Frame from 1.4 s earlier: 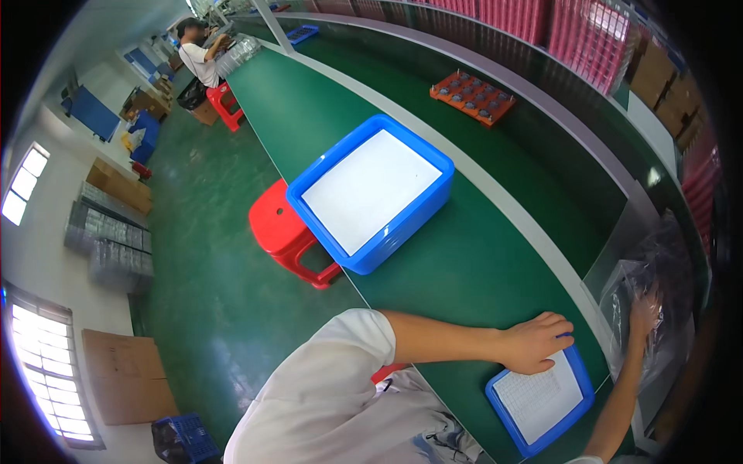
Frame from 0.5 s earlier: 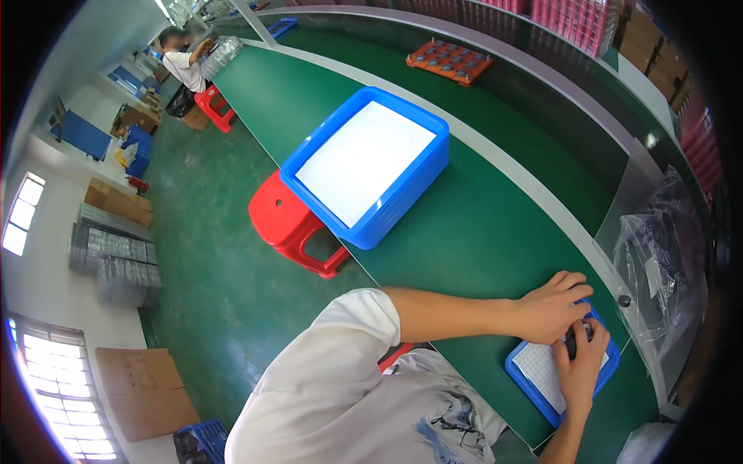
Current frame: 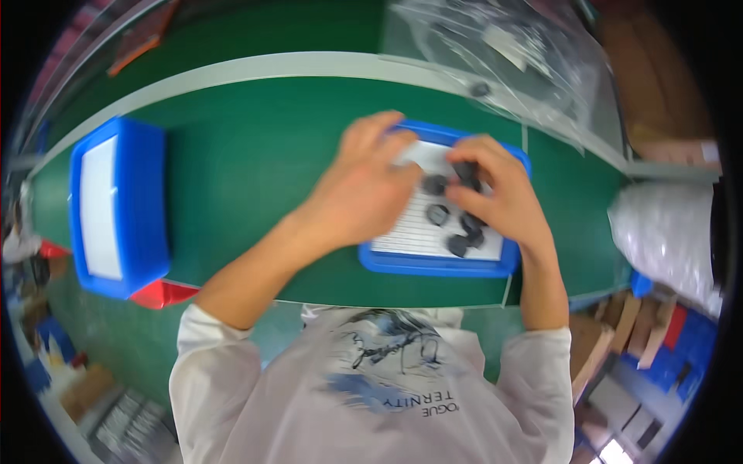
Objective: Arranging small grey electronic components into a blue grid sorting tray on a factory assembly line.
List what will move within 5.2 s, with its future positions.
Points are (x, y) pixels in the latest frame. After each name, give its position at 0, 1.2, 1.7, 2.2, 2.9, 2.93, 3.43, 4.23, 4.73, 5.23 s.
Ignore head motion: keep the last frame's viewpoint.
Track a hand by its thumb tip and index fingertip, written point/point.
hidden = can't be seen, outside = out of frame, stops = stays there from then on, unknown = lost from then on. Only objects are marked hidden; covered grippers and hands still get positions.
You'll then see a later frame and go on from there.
small grey component: hidden (434, 165) (432, 153) (436, 148) stops
small grey component: (438, 215) (438, 215) (438, 215) (438, 215) (442, 213) (447, 213) (460, 155) hidden hidden hidden
small grey component: hidden hidden hidden hidden (483, 214) (491, 202) (508, 177) (513, 173) stops
left hand: (404, 192)/(408, 179) (401, 172)/(419, 159) (400, 163)/(405, 156) (400, 157)/(407, 144) (424, 222)/(444, 204) (425, 223)/(445, 205) (450, 170)/(469, 164) (473, 172)/(480, 162) stops
right hand: (457, 193)/(452, 162) (435, 180)/(440, 169) (440, 171)/(440, 162) (458, 163)/(464, 151) (465, 230)/(472, 216) (471, 218)/(478, 203) (489, 182)/(484, 169) (498, 179)/(501, 160) (508, 181)/(514, 174) (509, 192)/(508, 173)

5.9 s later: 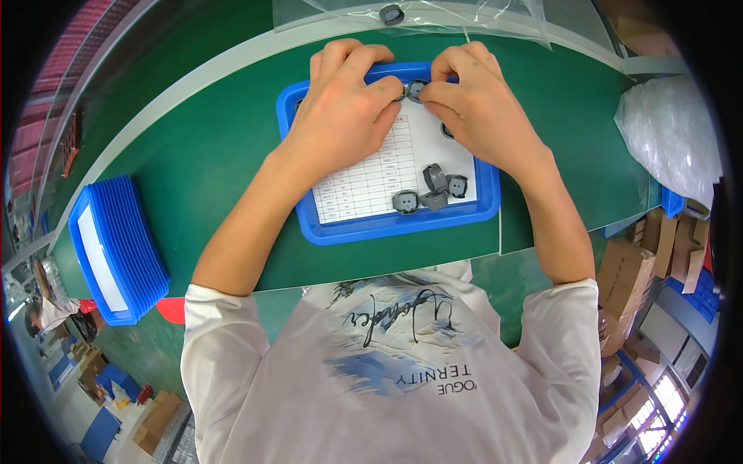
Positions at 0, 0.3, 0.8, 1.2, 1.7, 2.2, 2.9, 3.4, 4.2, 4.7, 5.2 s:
small grey component: (399, 92) (403, 90) (423, 86) stops
small grey component: (418, 92) (419, 90) (429, 89) (450, 84) stops
small grey component: (448, 130) (448, 130) (448, 130) (458, 121) (457, 89) (469, 84) stops
small grey component: (391, 15) (391, 15) (391, 15) (401, 11) (324, 146) (347, 135) (348, 117) stops
small grey component: (405, 202) (405, 202) (405, 202) (405, 202) (405, 202) (405, 202) (405, 202) (403, 181) (400, 146) (386, 113) hidden
small grey component: (456, 186) (456, 186) (456, 186) (456, 186) (456, 186) (456, 186) (449, 163) (443, 146) (435, 130) (407, 114) (404, 108)
small grey component: (434, 177) (434, 177) (434, 177) (434, 177) (434, 177) (434, 177) (462, 165) (426, 174) stops
small grey component: (434, 200) (434, 200) (434, 200) (434, 200) (434, 200) (434, 200) (434, 200) (434, 200) (434, 200) (434, 200) (443, 183)
left hand: (389, 107)/(392, 95) (390, 105)/(393, 95) (407, 61)/(407, 48) (397, 11)/(393, 2) (314, 145)/(312, 131) (339, 155)/(344, 137) (338, 134)/(339, 122) (403, 195)/(402, 192) (381, 164)/(381, 158) (379, 126)/(379, 117) (406, 172)/(411, 154)
right hand: (433, 105)/(432, 98) (436, 103)/(437, 97) (445, 103)/(437, 90) (479, 133)/(476, 121) (475, 101)/(473, 94) (480, 99)/(475, 85) (468, 171)/(468, 150) (445, 141)/(430, 129) (450, 144)/(448, 135) (419, 128)/(421, 123) (442, 188)/(450, 160)

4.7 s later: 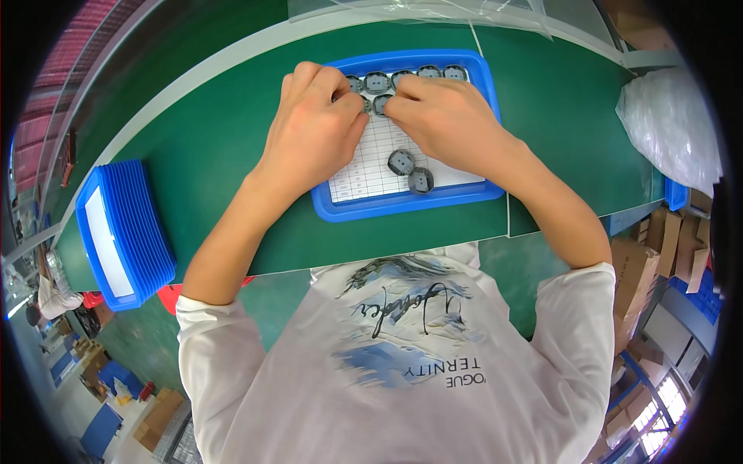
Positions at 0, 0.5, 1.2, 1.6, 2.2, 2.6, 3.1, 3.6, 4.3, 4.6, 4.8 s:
small grey component: (365, 106) hidden hidden hidden hidden (346, 106) stops
small grey component: (401, 162) (401, 162) (414, 120) (422, 97) (418, 93) (401, 98) stops
small grey component: (420, 180) (421, 171) (441, 138) (425, 135) (437, 91) (428, 94) stops
small grey component: hidden hidden hidden hidden hidden hidden hidden (509, 134) (485, 102) (459, 94) (451, 94)
small grey component: hidden hidden hidden hidden hidden hidden hidden (255, 131) (253, 156) (254, 155) (248, 159)
clear plastic bag of components: (432, 10) (432, 10) (432, 10) (432, 10) (432, 10) outside outside outside stops
left hand: (358, 118)/(357, 109) (383, 163)/(386, 145) (415, 120)/(411, 114) (407, 114)/(406, 111) (410, 107)/(407, 104) outside outside (254, 136)/(259, 118) (255, 171)/(251, 158) (253, 173)/(251, 159) (251, 175)/(248, 165)
right hand: (398, 119)/(399, 114) (419, 178)/(427, 150) (455, 150)/(453, 137) (431, 151)/(434, 135) (445, 106)/(442, 97) outside outside (513, 136)/(524, 128) (500, 120)/(500, 110) (473, 116)/(469, 105) (462, 75)/(457, 55)

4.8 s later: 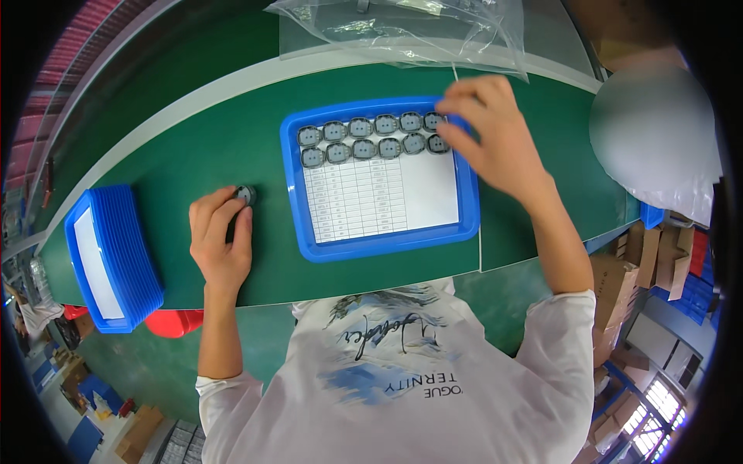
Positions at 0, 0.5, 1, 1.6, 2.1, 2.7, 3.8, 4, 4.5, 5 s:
small grey component: (245, 195) (320, 182) (314, 183) stops
small grey component: hidden (460, 6) (436, 67) (383, 202) (390, 200) (387, 199) (361, 171) stops
small grey component: hidden hidden hidden (330, 28) (233, 211) (250, 215) (334, 177) stops
small grey component: hidden hidden hidden hidden hidden hidden hidden (449, 12) (484, 96) (482, 158)
left hand: (246, 210)/(244, 200) (315, 200)/(314, 191) (322, 139)/(323, 123) (331, 32)/(322, 18) (232, 221)/(231, 200) (251, 228)/(247, 206) (330, 187)/(343, 165) (382, 101)/(387, 79) (441, 25)/(425, 15) (444, 1)/outside
right hand: (446, 123)/(443, 104) (474, 12)/(475, 11) (369, 224)/(377, 205) (396, 213)/(390, 203) (402, 217)/(399, 205) (403, 213)/(403, 203) (418, 70)/(414, 55) (457, 17)/(451, 10) (487, 107)/(487, 89) (477, 167)/(479, 152)

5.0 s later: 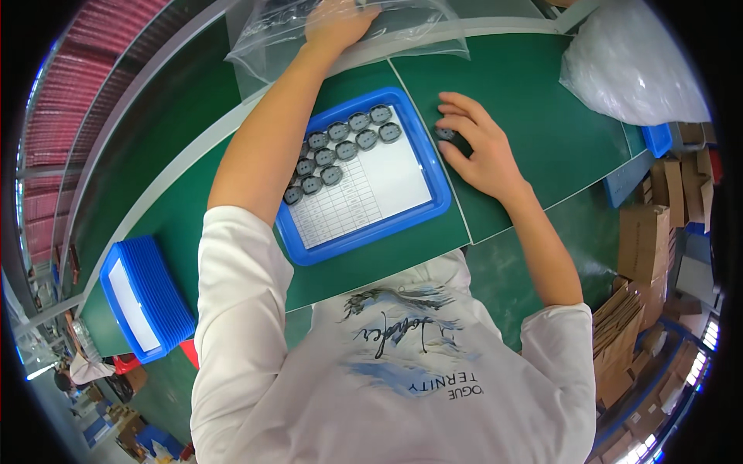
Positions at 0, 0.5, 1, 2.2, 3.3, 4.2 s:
small grey component: (446, 132) (438, 123) (379, 165) (372, 154) stops
small grey component: hidden (343, 94) (362, 177) (357, 162) (350, 166) (350, 166)
small grey component: hidden hidden hidden hidden (431, 86) (402, 154)
small grey component: hidden hidden hidden hidden (290, 69) (246, 202)
left hand: (370, 7)/(349, 4) (336, 108)/(338, 95) (363, 197)/(359, 188) (360, 177)/(351, 166) (295, 69)/(285, 57) (247, 215)/(241, 203)
right hand: (444, 143)/(440, 127) (444, 140)/(444, 130) (395, 177)/(392, 173) (387, 164)/(388, 159) (425, 87)/(411, 61) (415, 166)/(411, 160)

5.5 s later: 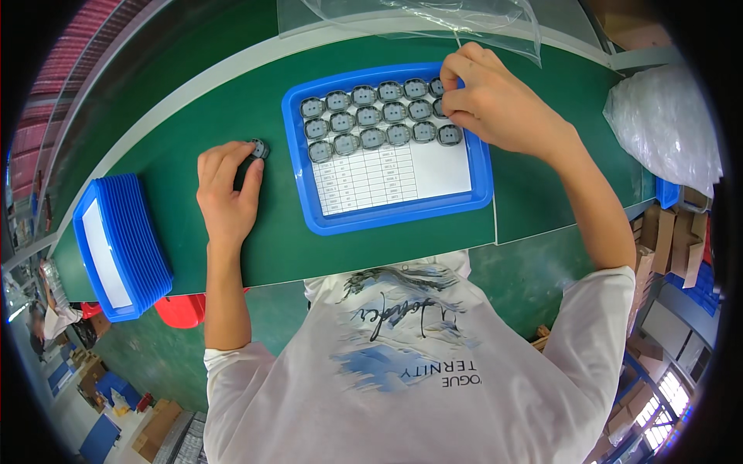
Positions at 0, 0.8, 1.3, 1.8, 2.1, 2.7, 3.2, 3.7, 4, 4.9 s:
small grey component: hidden (258, 149) (258, 153) (325, 177) (328, 172) (331, 174) (330, 170) (322, 174) stops
small grey component: (535, 109) (535, 109) (533, 110) (525, 144) (521, 146) (360, 189) (353, 166) stops
clear plastic bag of components: (418, 19) (418, 19) (418, 19) (418, 19) (418, 19) (418, 19) (418, 19) (418, 19) outside outside
right hand: (458, 118)/(459, 113) (462, 144)/(465, 138) (528, 110)/(532, 94) (530, 158)/(533, 130) (524, 162)/(525, 147) (376, 202)/(378, 191) (374, 178)/(376, 177) (401, 23)/(400, 1) outside (500, 150)/(507, 126)

